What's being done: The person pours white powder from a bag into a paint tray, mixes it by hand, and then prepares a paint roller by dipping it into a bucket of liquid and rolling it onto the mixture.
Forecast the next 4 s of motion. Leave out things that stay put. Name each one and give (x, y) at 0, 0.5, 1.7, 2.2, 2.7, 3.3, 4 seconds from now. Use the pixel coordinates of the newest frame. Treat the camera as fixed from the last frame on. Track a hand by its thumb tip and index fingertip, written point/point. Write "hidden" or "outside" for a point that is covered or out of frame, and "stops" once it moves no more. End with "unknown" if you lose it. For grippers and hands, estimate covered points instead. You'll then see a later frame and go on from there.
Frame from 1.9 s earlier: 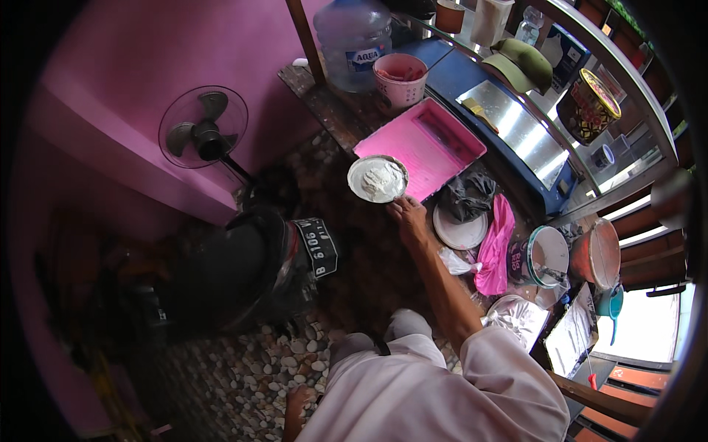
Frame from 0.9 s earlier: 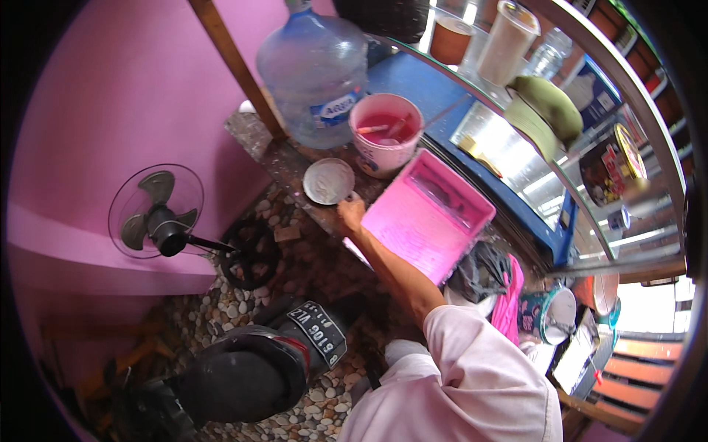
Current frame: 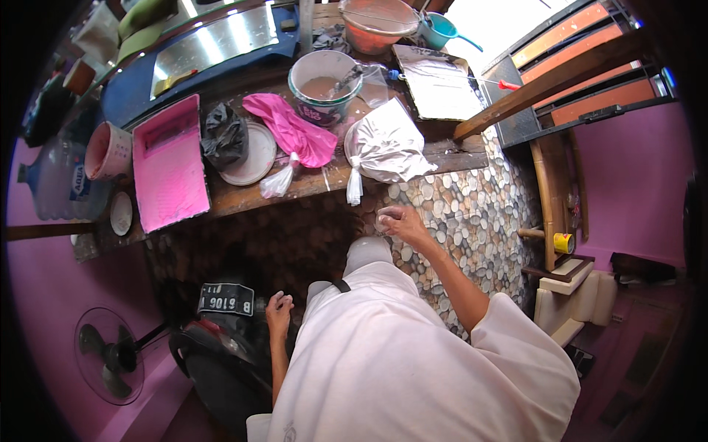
knotted white plastic bag: (385, 146) (389, 144) (392, 139) (424, 156) (476, 180) (431, 145) (436, 141)
left hand: (290, 297)/(285, 292) (387, 175)/(392, 153) (399, 150)/(393, 146) (435, 127)/(428, 131) (469, 153)/(464, 157) (421, 117)/(418, 123) (421, 128)/(418, 134)
right hand: (382, 221)/(379, 217) (401, 177)/(398, 179) (401, 170)/(399, 171) (446, 147)/(443, 150) (490, 165)/(489, 165) (441, 123)/(439, 123) (490, 151)/(488, 152)

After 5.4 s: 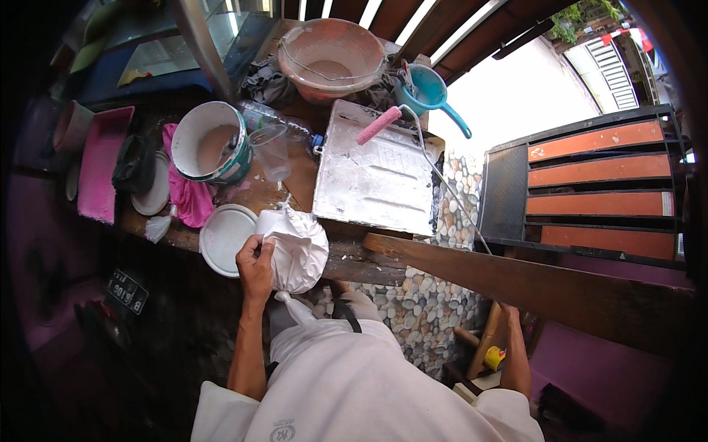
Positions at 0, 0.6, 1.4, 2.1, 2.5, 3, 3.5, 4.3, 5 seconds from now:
paint roller with red handle: (448, 188) (494, 169) (508, 85) (449, 40) (320, 71) (328, 140) (326, 138) (329, 141) (435, 24)
left hand: (270, 240)/(273, 244) (275, 239)/(277, 241) (278, 240)/(278, 244) (285, 241)/(284, 244) (285, 247)/(285, 250) (287, 249)/(285, 252) stops
right hand: (492, 274)/(503, 268) (522, 244)/(537, 241) (587, 88)/(589, 88) outside (319, 59)/(307, 24) (339, 114)/(327, 89) (316, 183)/(294, 171) (297, 190)/(293, 184) outside

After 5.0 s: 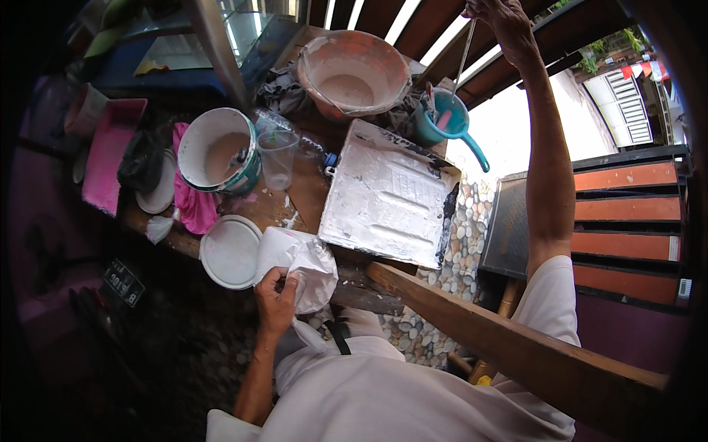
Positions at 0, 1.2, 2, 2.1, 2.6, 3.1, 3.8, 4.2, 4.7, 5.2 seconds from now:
paint roller with red handle: (466, 50) (482, 59) (510, 76) (517, 72) (537, 81) (548, 94) (546, 94) (542, 81) (549, 83) (558, 68)
paint-stained brush: (427, 103) (427, 103) (427, 103) (427, 103) (427, 103) (427, 103) (415, 97) (431, 96) (451, 95) (452, 102)
left hand: (294, 276)/(292, 277) (275, 275)/(273, 274) (299, 256)/(290, 252) (295, 267)/(270, 258) (394, 332)/(381, 325) (433, 172)/(412, 166) (414, 82)/(397, 83) (425, 83)/(417, 71) (439, 85)/(436, 85) (442, 88)/(440, 88)
right hand: outside (497, 19)/(490, 23) (521, 49)/(517, 57) (511, 45)/(506, 54) (519, 67)/(511, 68) (536, 91)/(526, 90) (542, 95)/(539, 87) (541, 87)/(536, 81) (544, 85)/(540, 80) (550, 63)/(543, 62)

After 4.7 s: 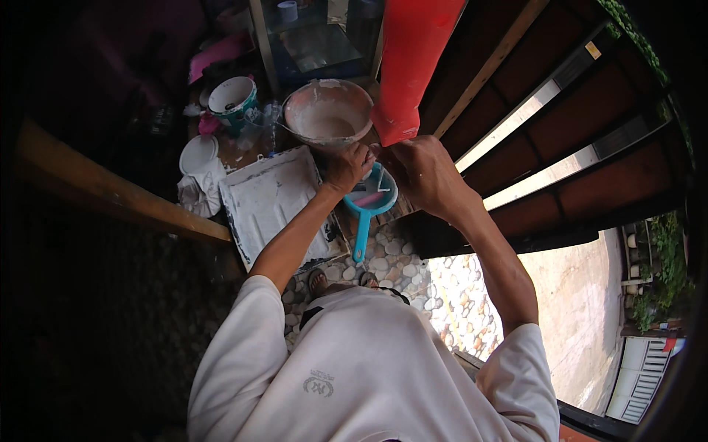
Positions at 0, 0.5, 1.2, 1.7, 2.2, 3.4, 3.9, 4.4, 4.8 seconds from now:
knotted white plastic bag: (200, 191) (200, 191) (200, 191) (200, 191) (200, 191) (205, 183) (153, 261) (194, 313) (226, 320)
paint roller with red handle: (389, 155) (421, 142) (397, 124) (362, 104) (321, 113) stops
paint-stained brush: (366, 168) (360, 172) (363, 177) (346, 167) stops
left hand: (371, 159)/(364, 154) (368, 160)/(361, 156) (372, 160)/(366, 155) (349, 156)/(328, 130) (272, 285)/(259, 282) (192, 191)/(193, 184) (146, 250)/(147, 248) (182, 309)/(177, 300) (226, 353)/(186, 302)
right hand: (385, 157)/(390, 154) (422, 139)/(423, 141) (391, 124)/(399, 135) (358, 108)/(365, 112) (353, 203)/(358, 205) (294, 322)/(297, 327) (218, 277)/(220, 281) (209, 286)/(192, 298) (238, 296)/(223, 303)

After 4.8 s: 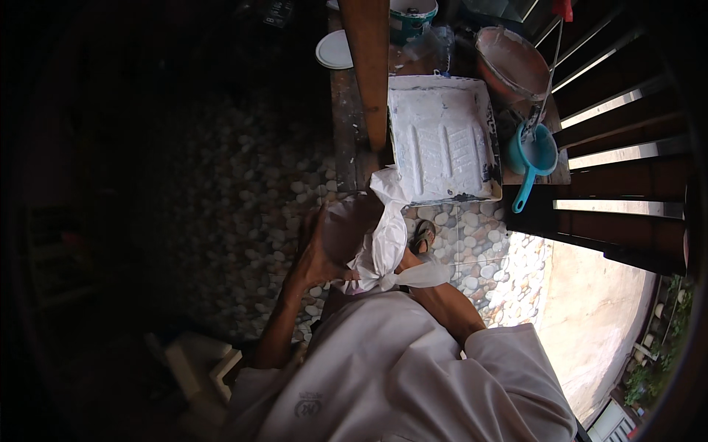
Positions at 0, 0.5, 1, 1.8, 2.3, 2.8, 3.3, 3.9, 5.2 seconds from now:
knotted white plastic bag: (374, 234) (412, 216) (461, 217) (500, 200) (509, 200) (473, 193) (408, 211) (416, 197) (488, 171)
left hand: (356, 275)/(323, 202) (380, 247)/(377, 202) (432, 232)/(428, 210) (467, 214)/(464, 209) (488, 229)/(480, 203) (409, 256)/(390, 234) (358, 270)/(340, 259) (363, 267)/(344, 249) (436, 187)/(441, 183)
right hand: (385, 210)/(356, 213) (429, 215)/(407, 208) (467, 228)/(452, 218) (505, 203)/(493, 188) (529, 217)/(514, 203) (439, 179)/(437, 177) (416, 168)/(417, 166) (420, 126)/(419, 119) (464, 184)/(449, 180)

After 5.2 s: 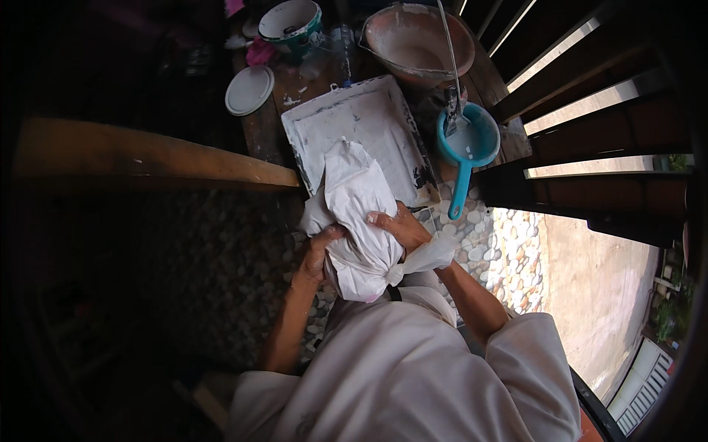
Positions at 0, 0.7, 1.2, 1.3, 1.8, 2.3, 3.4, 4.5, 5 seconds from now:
knotted white plastic bag: (356, 221) (355, 183) (365, 174) (368, 174) (369, 166) (369, 165) (387, 156) (400, 146) (385, 146)
left hand: (338, 229)/(353, 215) (333, 193)/(348, 188) (332, 162)/(352, 161) (339, 167)/(358, 165) (353, 153)/(372, 156) (351, 163)/(363, 160) (374, 143)/(383, 145) (382, 124)/(391, 135) (367, 133)/(378, 147)
right hand: (366, 218)/(362, 209) (367, 175)/(365, 161) (365, 161)/(368, 155) (373, 144)/(376, 161) (368, 144)/(380, 156) (365, 133)/(369, 145) (391, 130)/(397, 139) (399, 115)/(401, 127) (383, 116)/(385, 122)

